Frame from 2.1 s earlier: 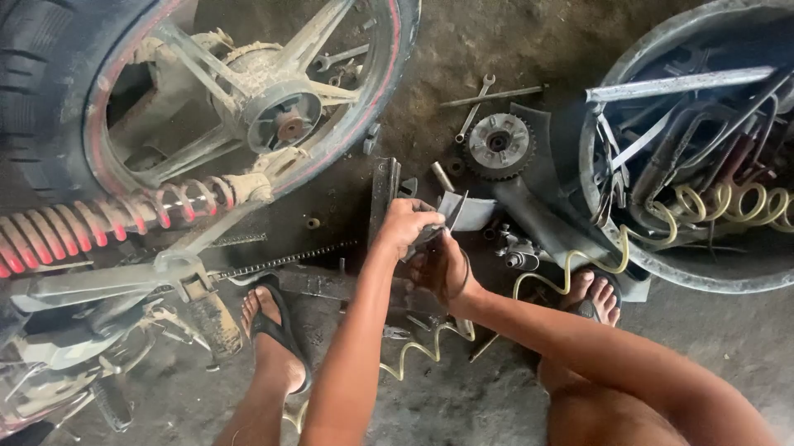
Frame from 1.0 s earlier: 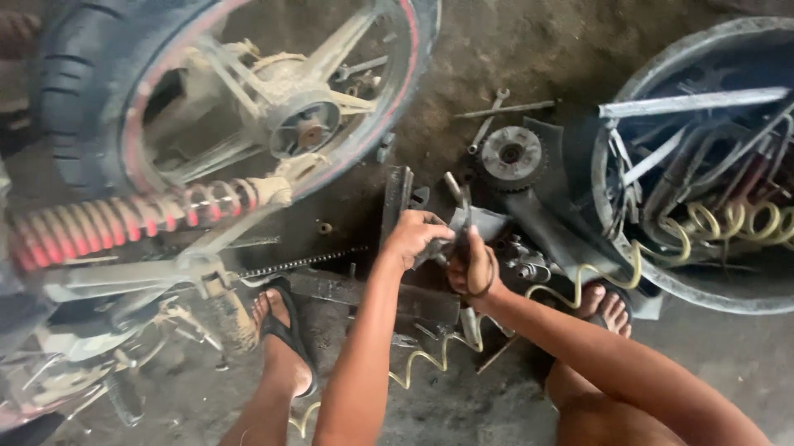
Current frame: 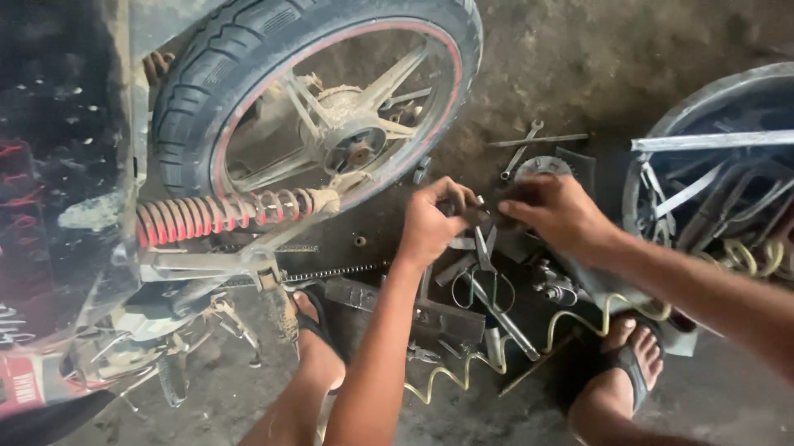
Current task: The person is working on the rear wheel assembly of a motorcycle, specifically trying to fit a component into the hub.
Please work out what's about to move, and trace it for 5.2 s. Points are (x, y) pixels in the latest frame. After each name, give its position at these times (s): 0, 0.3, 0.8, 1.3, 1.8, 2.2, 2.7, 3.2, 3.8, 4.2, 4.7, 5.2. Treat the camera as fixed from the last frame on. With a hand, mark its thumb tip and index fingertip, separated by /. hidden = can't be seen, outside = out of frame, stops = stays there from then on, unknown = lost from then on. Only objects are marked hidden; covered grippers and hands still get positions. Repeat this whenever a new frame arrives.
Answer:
gray rubber strip: (478, 213) (436, 173) (422, 195) (418, 178) (418, 157) (402, 156) (404, 155) (419, 125) (411, 159) (398, 153) (393, 155) (385, 156)
black rubber damper block: (447, 207) (430, 212) (406, 211) hidden hidden hidden hidden hidden (361, 172) (362, 171) (365, 180) (379, 190)
short curved gray rubber strip: hidden hidden hidden hidden (395, 202) (398, 186) (388, 177) (389, 175) (391, 174) (397, 169) (395, 179) hidden
left hand: (473, 219)/(467, 212) (421, 178)/(435, 192) (431, 196)/(430, 186) (423, 174)/(415, 164) (376, 177)/(379, 193) (373, 154)/(372, 182) (368, 146)/(355, 154) (371, 159)/(356, 163) (372, 151)/(361, 162) (372, 150)/(366, 163) (374, 165)/(361, 172) (391, 171)/(380, 177)
right hand: (491, 215)/(499, 214) (450, 159)/(439, 157) (424, 203)/(424, 191) (417, 183)/(415, 185) (429, 165)/(429, 162) (416, 170)/(422, 165) (416, 167)/(424, 166) (424, 134)/(429, 128) (423, 172)/(428, 168) (412, 168)/(417, 160) (407, 168)/(411, 158) (403, 160)/(401, 148)

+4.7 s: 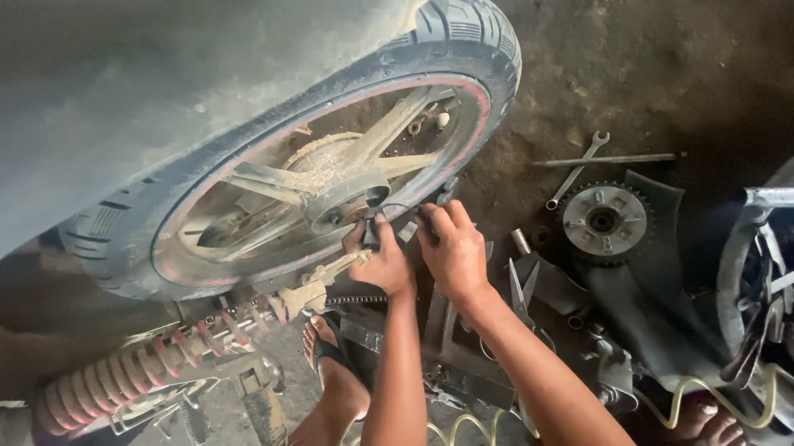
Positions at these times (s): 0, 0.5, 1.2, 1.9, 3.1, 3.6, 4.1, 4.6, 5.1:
gray rubber strip: (402, 207) (391, 211) (369, 215) (359, 217) (375, 206) (376, 206) (370, 222) (423, 264) (499, 262)
black rubber damper block: (370, 235) (387, 245) (384, 266) (375, 248) (348, 240) (342, 242) (344, 240) (396, 256) (427, 281)
left hand: (380, 217)/(366, 225) (402, 221)/(389, 228) (394, 252)/(393, 261) (373, 241)/(376, 254) (360, 221)/(343, 234) (360, 224)/(329, 235) (355, 227)/(342, 233) (412, 254)/(401, 256) (452, 289)/(429, 271)
right hand: (420, 223)/(424, 212) (414, 214)/(411, 199) (380, 218)/(376, 206) (380, 220)/(385, 208) (379, 214)/(390, 203) (372, 215)/(384, 200) (366, 228)/(379, 214) (432, 265)/(440, 263) (518, 279)/(522, 279)

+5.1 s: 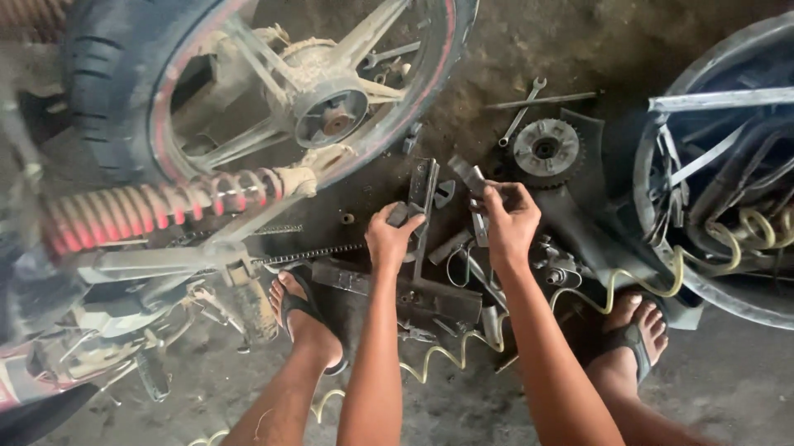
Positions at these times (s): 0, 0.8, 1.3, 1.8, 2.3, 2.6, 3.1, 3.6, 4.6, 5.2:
large metal scissors: (473, 250) (482, 230) (480, 232) (487, 236) (477, 221) (455, 219) (465, 219) (467, 220) stops
gray rubber strip: (466, 175) (426, 216) (427, 203) (416, 192) (436, 169) (442, 180) (458, 190) (461, 192) (464, 192) (448, 186)
black rubber damper block: (399, 216) (407, 245) (397, 219) (411, 217) (408, 185) (417, 189) (431, 196) stops
short curved gray rubber strip: hidden (445, 262) (428, 254) (425, 243) (439, 224) hidden hidden hidden hidden hidden
left hand: (423, 219)/(400, 208) (420, 218)/(408, 224) (424, 204)/(414, 210) (411, 196)/(401, 204) (441, 165)/(408, 175) (446, 181)/(430, 187) (456, 190)/(443, 198) stops
right hand: (484, 187)/(487, 189) (472, 247)/(495, 240) (466, 264)/(493, 240) (484, 262)/(503, 244) (471, 234)/(453, 242) (465, 248)/(445, 242) (467, 238)/(450, 248) (463, 237)/(448, 252) (458, 236)/(458, 230) (460, 231)/(453, 250)

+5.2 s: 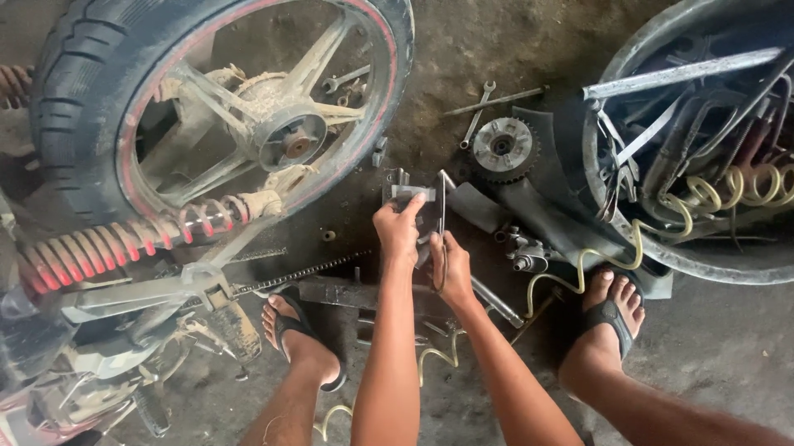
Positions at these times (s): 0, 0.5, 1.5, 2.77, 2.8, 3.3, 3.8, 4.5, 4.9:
large metal scissors: (442, 225) (442, 215) (443, 192) stops
gray rubber strip: (414, 193) (372, 197) (312, 151) (319, 150) (319, 151) (324, 152) (366, 188) (421, 191) (353, 168)
black rubber damper block: (402, 204) (365, 199) (289, 190) (289, 190) (289, 190) (284, 195) (317, 213) (324, 218) (324, 203)
short curved gray rubber strip: hidden hidden hidden hidden hidden hidden (341, 213) (355, 230) (364, 219)
left hand: (425, 196)/(417, 206) (382, 191)/(377, 198) (309, 160)/(304, 178) (296, 165)/(289, 180) (296, 165)/(287, 180) (296, 170)/(277, 182) (301, 187)/(291, 203) (300, 205)/(326, 209) (342, 192)/(335, 200)
right hand: (432, 234)/(429, 253) (392, 200)/(401, 178) (318, 161)/(319, 149) (316, 151)/(328, 154) (316, 151)/(328, 154) (317, 151)/(329, 148) (357, 187)/(363, 180) (419, 206)/(426, 207) (360, 168)/(360, 160)

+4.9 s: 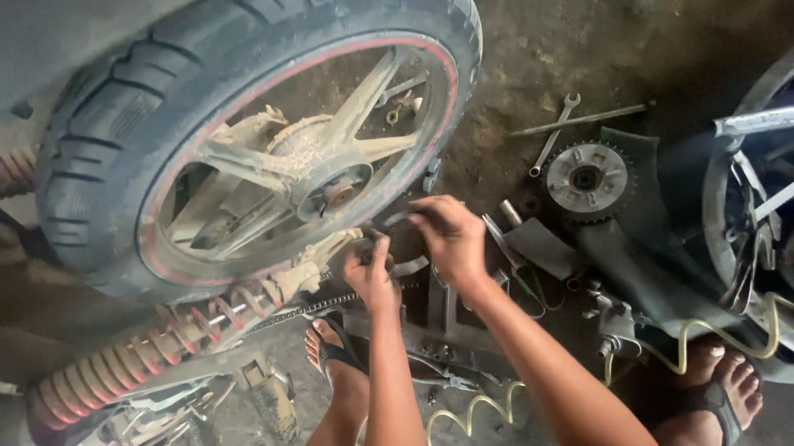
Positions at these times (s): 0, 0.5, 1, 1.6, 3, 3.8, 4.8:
large metal scissors: (512, 258) (512, 258) (512, 258) (512, 258) (512, 258) (513, 265) (485, 299)
gray rubber strip: (399, 218) (361, 198) (367, 198) (366, 201) (443, 255) (467, 255) (484, 248)
black rubber damper block: (367, 248) hidden hidden hidden (401, 282) (422, 269) (441, 246)
left hand: (387, 236)/(379, 244) (339, 211)/(318, 230) (335, 207)/(315, 228) (337, 214)/(311, 223) (384, 249)/(389, 245) (441, 262)/(439, 270) (463, 242)/(457, 246)
right hand: (408, 217)/(408, 210) (355, 199)/(358, 196) (356, 193)/(379, 180) (358, 201)/(380, 165) (461, 264)/(465, 254) (514, 289)/(536, 263) (477, 300)/(461, 321)

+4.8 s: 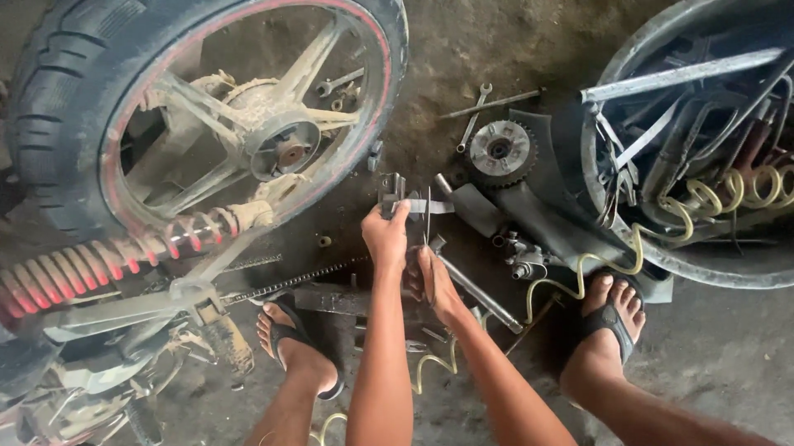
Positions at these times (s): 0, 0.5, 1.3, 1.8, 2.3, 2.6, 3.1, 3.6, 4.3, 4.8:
large metal scissors: (427, 238) (435, 240) (476, 230) (492, 213) (512, 201) (497, 206) (428, 236) (429, 236) (470, 227) (490, 222)
gray rubber strip: (426, 207) (434, 211) (436, 216) (435, 230) (427, 219) (429, 206) (428, 204) (425, 207) (423, 218) (435, 220)
left hand: (407, 202)/(403, 208) (419, 207)/(411, 212) (426, 228)/(433, 215) (430, 248)/(436, 234) (422, 233)/(424, 227) (417, 209)/(418, 210) (412, 208)/(409, 205) (415, 210)/(413, 208) (427, 246)/(422, 185) (443, 239)/(429, 199)
right hand: (421, 246)/(409, 270) (425, 248)/(417, 278) (441, 235)/(440, 245) (446, 222)/(466, 209) (460, 208)/(481, 195) (470, 205)/(463, 215) (420, 244)/(416, 267) (423, 244)/(425, 274) (432, 230)/(435, 237) (440, 229)/(460, 217)

